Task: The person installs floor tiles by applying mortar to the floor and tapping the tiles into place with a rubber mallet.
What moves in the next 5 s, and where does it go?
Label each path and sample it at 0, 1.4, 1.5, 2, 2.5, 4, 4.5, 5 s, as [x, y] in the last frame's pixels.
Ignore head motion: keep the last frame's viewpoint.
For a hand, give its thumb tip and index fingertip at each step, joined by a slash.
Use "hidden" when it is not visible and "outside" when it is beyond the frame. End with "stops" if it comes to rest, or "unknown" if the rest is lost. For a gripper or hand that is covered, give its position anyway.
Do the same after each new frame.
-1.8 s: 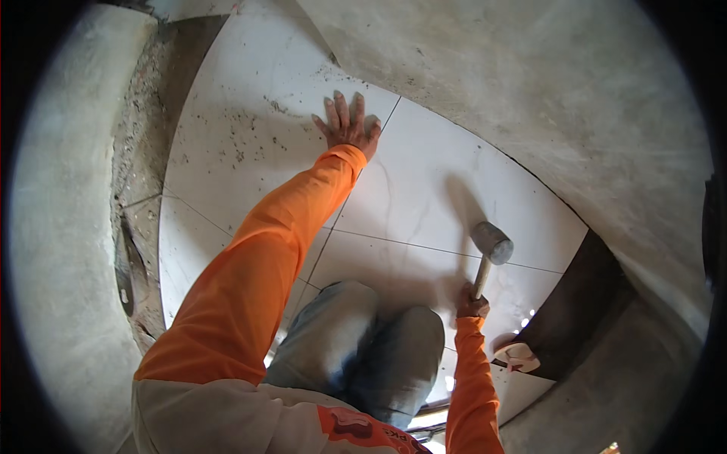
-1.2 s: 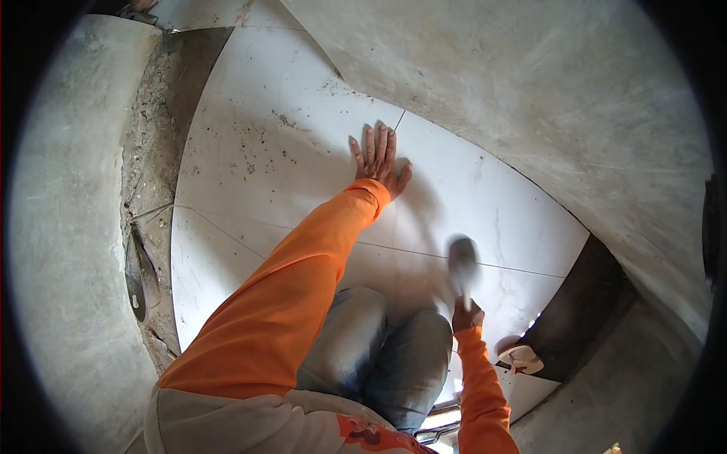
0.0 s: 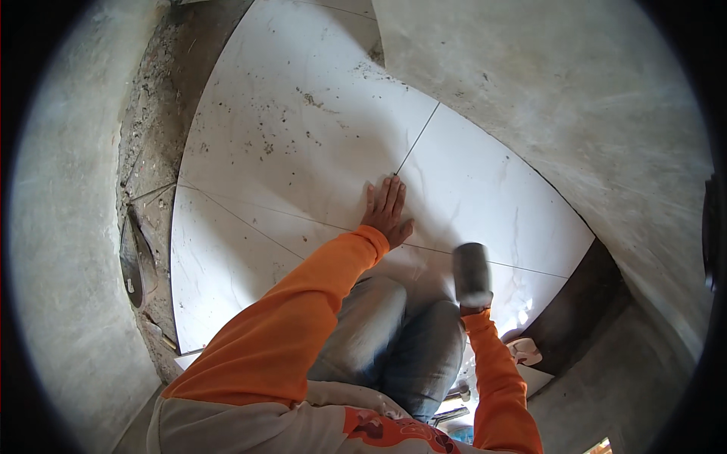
rubber mallet with wooden handle: [471, 276] [500, 299] [465, 274] [478, 245] [485, 259] [503, 262] [427, 274] [427, 274]
left hand: [409, 222]/[401, 188] [374, 251]/[369, 227] [374, 253]/[369, 228] [374, 253]/[370, 228] [378, 246]/[373, 221] [428, 184]/[416, 147] [407, 179]/[395, 145] [406, 181]/[393, 146]
right hand: [467, 283]/[466, 284] [481, 300]/[488, 304] [474, 302]/[482, 308] [488, 275]/[488, 287] [483, 289]/[485, 300] [490, 292]/[489, 294] [488, 314]/[501, 314] [410, 410]/[413, 409]

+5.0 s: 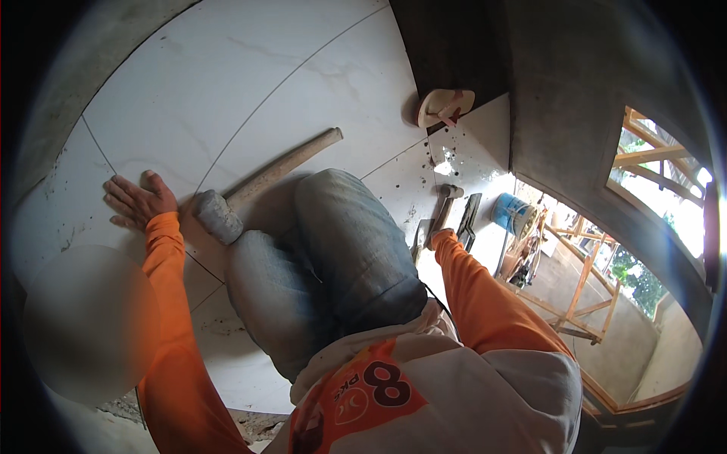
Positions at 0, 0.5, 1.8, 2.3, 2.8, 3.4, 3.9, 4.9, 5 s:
metal putty knife: [421, 237] hidden outside [423, 79] outside outside [437, 187] [417, 193] [417, 193]
beige flip-flop with red straps: [445, 108] [445, 108] [445, 108] [445, 108] [445, 108] [445, 108] [445, 108] [474, 179] [432, 216]
left hand: [149, 170]/[112, 176] [159, 173]/[118, 176] [130, 135]/[96, 146] [343, 38]/[338, 12] [129, 151]/[99, 154] [129, 154]/[99, 158] [217, 27]/[173, 28] [142, 261]/[133, 254] [157, 259]/[144, 255]
right hand: [438, 248]/[440, 244] [427, 240]/[432, 236] [452, 8]/[454, 8] [434, 101]/[436, 99] outside outside [435, 205]/[443, 206] [448, 185]/[455, 179] [405, 214]/[416, 208]

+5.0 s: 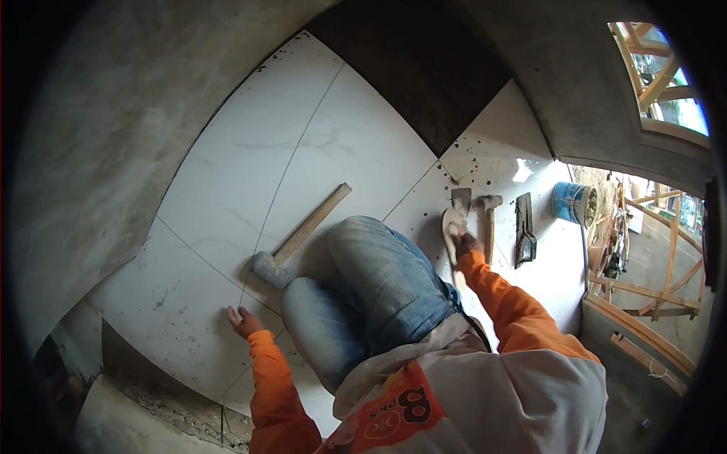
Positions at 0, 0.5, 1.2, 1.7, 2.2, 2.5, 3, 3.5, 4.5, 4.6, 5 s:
rubber mallet with wooden handle: [293, 242] [293, 242] [293, 242] [293, 242] [293, 242] [293, 242] [293, 242] [293, 242] [281, 236] [282, 232] [340, 292]
beige flip-flop with red straps: [454, 234] [440, 249] [419, 271] stops
right hand: [447, 237]/[459, 228] [397, 166]/[428, 165] [452, 246]/[466, 238] [449, 263]/[448, 251] [448, 278]/[448, 267] [405, 233]/[402, 212] [455, 127]/[467, 108] [389, 192]/[385, 170] [334, 197]/[326, 183] [335, 195]/[328, 182] [383, 253]/[377, 250]

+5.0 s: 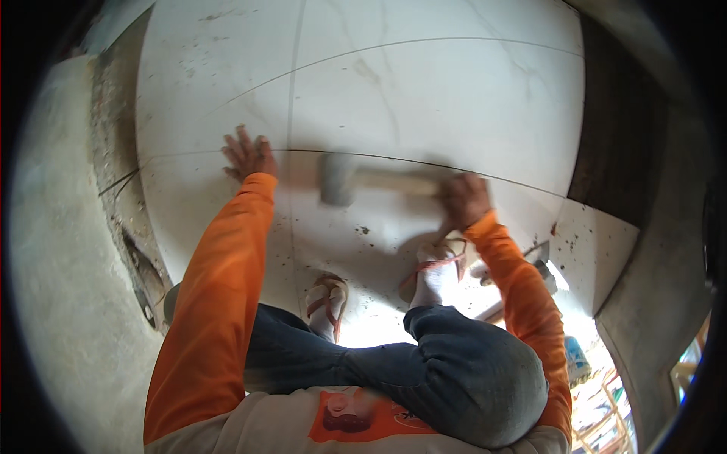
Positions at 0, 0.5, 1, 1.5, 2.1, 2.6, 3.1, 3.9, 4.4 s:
rubber mallet with wooden handle: [373, 180] [321, 246] stops
metal putty knife: [534, 254] [526, 265] [371, 147] [342, 144] [323, 146] [457, 162] [330, 149] [634, 197] [517, 277]
left hand: [263, 139]/[239, 128] [285, 177]/[279, 146] [286, 171]/[264, 146] [283, 175]/[258, 151] [281, 176]/[257, 152] [279, 176]/[255, 152] [276, 168]/[254, 148] [432, 176]/[399, 156] [392, 141]/[370, 128]
right hand: [441, 205]/[442, 194] [508, 278]/[526, 283] [391, 176]/[394, 167] [354, 156]/[360, 145] [339, 158]/[352, 149] [471, 184]/[479, 173] [359, 167]/[369, 156] [626, 225]/[631, 215] [501, 294]/[516, 290]

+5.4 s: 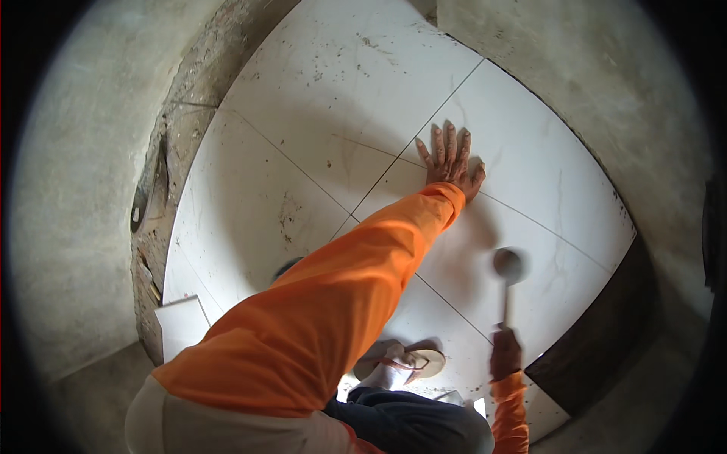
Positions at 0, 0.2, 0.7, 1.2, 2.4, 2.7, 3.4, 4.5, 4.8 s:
rubber mallet with wooden handle: [508, 284] [652, 233] [557, 163] [542, 229] [574, 204] [578, 198] [545, 201] [559, 224] [545, 208]
left hand: [478, 166]/[464, 131] [475, 162]/[453, 129] [474, 169]/[451, 138] [504, 117]/[485, 86] [498, 117]/[481, 85] [503, 91]/[474, 64] [444, 160]/[442, 127] [380, 269]/[367, 239] [384, 268]/[367, 238]
right hand: [496, 331]/[499, 325] [613, 283]/[603, 278] [537, 236]/[528, 243] [502, 283]/[498, 292] [524, 261]/[511, 259] [526, 255]/[522, 261] [519, 257]/[510, 266] [529, 267]/[518, 274] [526, 253]/[515, 265]

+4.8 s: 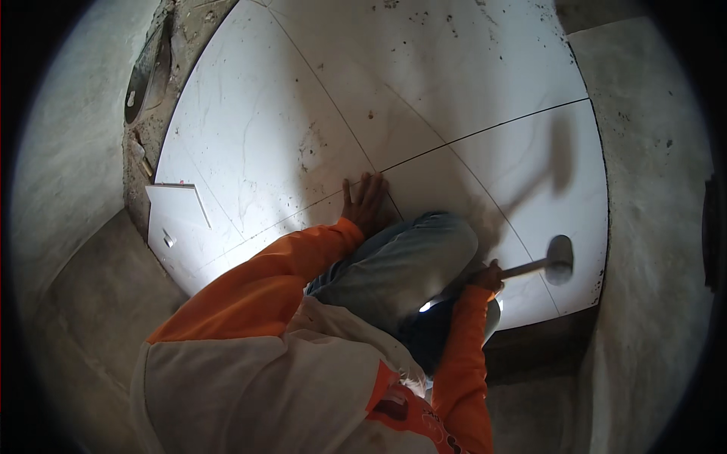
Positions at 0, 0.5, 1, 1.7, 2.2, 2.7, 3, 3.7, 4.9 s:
rubber mallet with wooden handle: [542, 263] [532, 278] [534, 282] [526, 252] [533, 237] [534, 233] [532, 232] [561, 278] [539, 260]
left hand: [388, 215]/[383, 184] [432, 193]/[425, 154] [432, 142]/[402, 119] [415, 133]/[379, 125] [428, 167]/[414, 134] [496, 171]/[507, 134] [497, 161]/[497, 120] [519, 188]/[543, 165] [527, 162]/[533, 121]
right hand: [510, 261]/[497, 263] [483, 262]/[483, 262] [488, 262]/[492, 263] [487, 264]/[483, 268] [487, 249]/[484, 257] [488, 243]/[480, 252] [488, 242]/[479, 252] [522, 261]/[514, 264] [502, 255]/[493, 264]

